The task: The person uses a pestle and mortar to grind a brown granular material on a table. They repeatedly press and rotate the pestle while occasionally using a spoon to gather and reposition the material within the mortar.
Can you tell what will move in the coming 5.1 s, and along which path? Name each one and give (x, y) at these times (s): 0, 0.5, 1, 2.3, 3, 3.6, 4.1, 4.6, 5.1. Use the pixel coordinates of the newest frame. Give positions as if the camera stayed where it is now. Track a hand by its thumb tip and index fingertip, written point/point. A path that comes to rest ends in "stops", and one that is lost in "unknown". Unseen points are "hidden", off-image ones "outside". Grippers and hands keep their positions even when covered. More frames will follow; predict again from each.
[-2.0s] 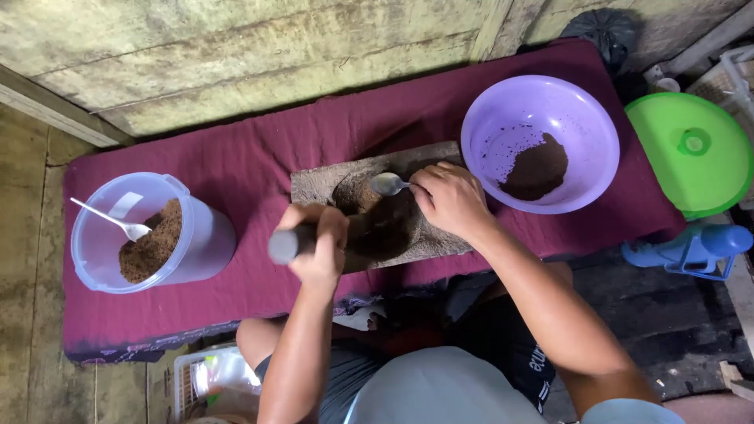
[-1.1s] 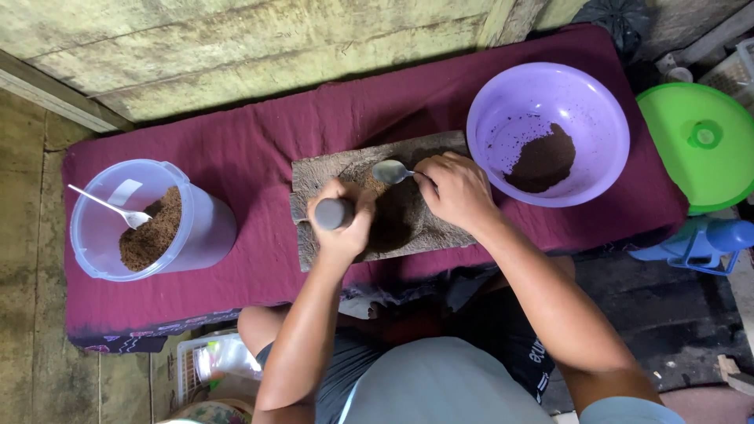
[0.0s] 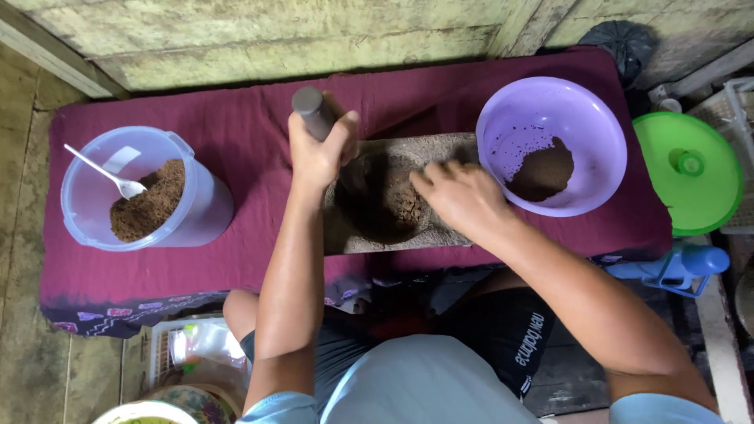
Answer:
dark cylindrical pestle: (332, 144) (322, 136) (319, 142) (318, 146) (315, 147) (321, 146) stops
metal spoon: (410, 174) (408, 174) hidden hidden (389, 174) (393, 190) (392, 194) (398, 186) (399, 192)
left hand: (355, 113)/(351, 131) (340, 104)/(332, 122) (331, 108)/(326, 119) (324, 111)/(323, 122) (323, 114)/(314, 123) (328, 112)/(319, 125) (329, 112)/(320, 126) (329, 112)/(321, 123) (331, 110)/(329, 123)
right hand: (437, 193)/(421, 182) (433, 187)/(416, 180) (422, 201)/(410, 195) (430, 190)/(411, 186) (412, 174)/(410, 173) (413, 191)/(405, 182) (418, 196)/(419, 209) (426, 187)/(402, 177) (419, 196)/(417, 191)

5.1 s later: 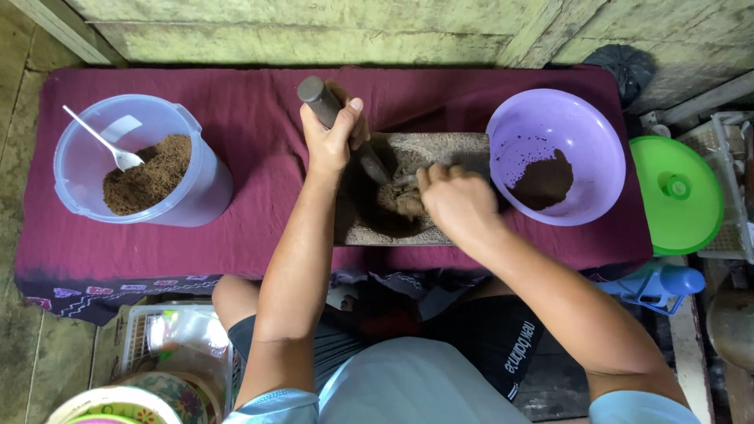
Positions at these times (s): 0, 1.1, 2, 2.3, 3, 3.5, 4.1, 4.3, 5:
dark cylindrical pestle: (346, 134) (345, 133) (347, 133) (330, 148) (345, 164) (348, 119) (339, 133) stops
metal spoon: (412, 188) (418, 202) (414, 170) (426, 171) (414, 180) (417, 181) (417, 164) (428, 163) (425, 169)
left hand: (359, 98)/(355, 112) (359, 99)/(348, 112) (363, 96)/(358, 112) (346, 111)/(344, 129) (353, 122)/(352, 137) (353, 66)/(349, 70) (333, 79)/(346, 80) stops
right hand: (433, 195)/(430, 190) (445, 199)/(447, 212) (428, 182)/(425, 179) (433, 177)/(428, 173) (422, 187)/(420, 191) (423, 189)/(421, 200) (414, 165)/(412, 164) (431, 169)/(424, 168) (428, 168)/(423, 169)

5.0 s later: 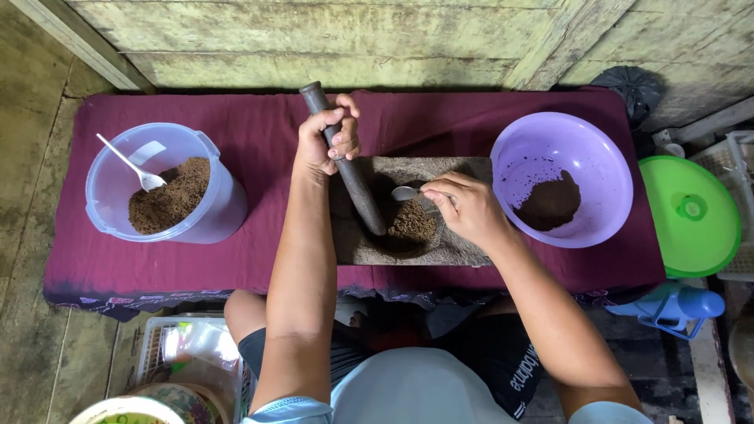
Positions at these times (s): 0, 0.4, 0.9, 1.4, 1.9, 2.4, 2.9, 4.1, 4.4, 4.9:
metal spoon: (425, 193) (427, 190) (434, 200) (434, 183) (436, 193) (437, 205) (436, 227) (453, 178) (453, 188) (422, 186)
right hand: (428, 193)/(424, 193) (425, 192)/(421, 193) (435, 198)/(433, 202) (423, 183)/(422, 200) (399, 191)/(390, 193) (457, 212)/(440, 206) (435, 231)/(432, 227) (458, 167)/(448, 169) (455, 186)/(448, 186) (425, 197)/(424, 191)

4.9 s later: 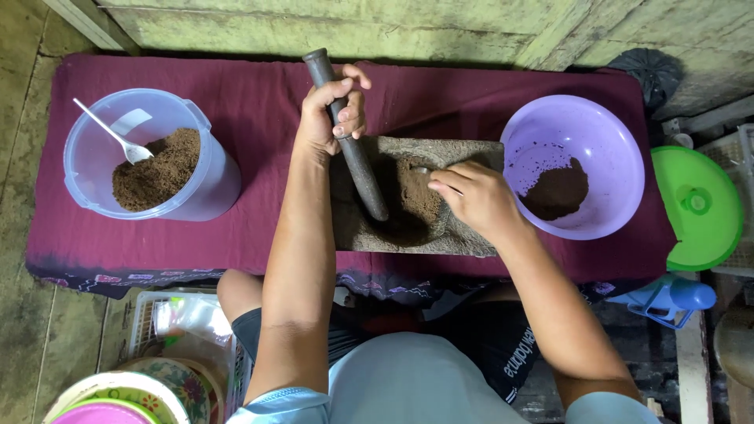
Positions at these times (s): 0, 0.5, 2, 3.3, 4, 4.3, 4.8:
dark cylindrical pestle: (348, 138) (347, 136) (348, 137) (358, 148) (369, 150) stops
metal spoon: (431, 172) (435, 191) (433, 185) hidden hidden hidden hidden
left hand: (351, 82)/(365, 85) (349, 81)/(363, 83) (353, 83)/(365, 85) (359, 81)/(369, 84) (378, 94)/(378, 93) (376, 95)/(377, 92) (380, 94)/(383, 83)
right hand: (434, 184)/(433, 177) (439, 195)/(429, 199) (438, 181)/(430, 183) (449, 125)/(451, 133) (450, 125)/(454, 132) (448, 127)/(453, 134) (446, 129)/(452, 131)

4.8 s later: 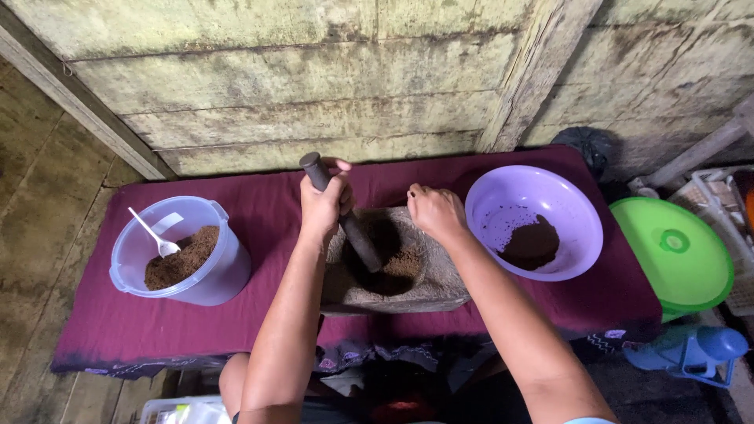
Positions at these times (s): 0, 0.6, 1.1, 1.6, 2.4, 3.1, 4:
dark cylindrical pestle: (343, 214) (374, 242) (364, 242) (361, 249) (332, 179) (330, 186) (332, 188)
metal spoon: hidden hidden hidden hidden hidden (426, 201) (388, 237)
left hand: (347, 172)/(348, 165) (390, 217)/(393, 205) (378, 222)/(382, 211) (378, 229)/(383, 221) (335, 145)/(331, 149) (328, 157)/(329, 160) (330, 161)/(331, 164)
right hand: (410, 198)/(415, 199) (408, 198)/(417, 203) (406, 197)/(417, 204) (408, 199)/(416, 204) (411, 196)/(418, 202) (421, 201)/(414, 206) (401, 245)/(389, 244)

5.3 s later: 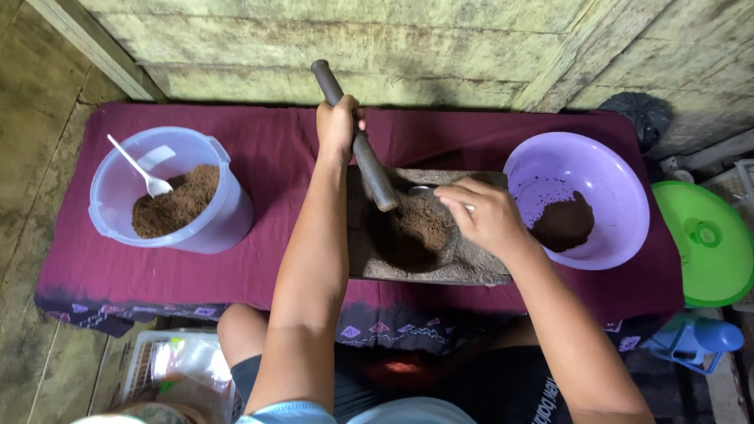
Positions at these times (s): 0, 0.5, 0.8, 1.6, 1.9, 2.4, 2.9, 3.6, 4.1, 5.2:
metal spoon: (442, 196) (427, 199) (431, 227) (405, 202) (414, 227) (395, 236) (428, 209) (453, 224) hidden (451, 210)
right hand: (450, 196)/(436, 195) (436, 205)/(430, 207) (438, 225)/(428, 230) (417, 199)/(409, 204) (430, 221)/(418, 230) (411, 254)/(402, 253) (436, 212)/(436, 220) (439, 232)/(448, 240) (409, 245)/(406, 244) (452, 207)/(445, 206)

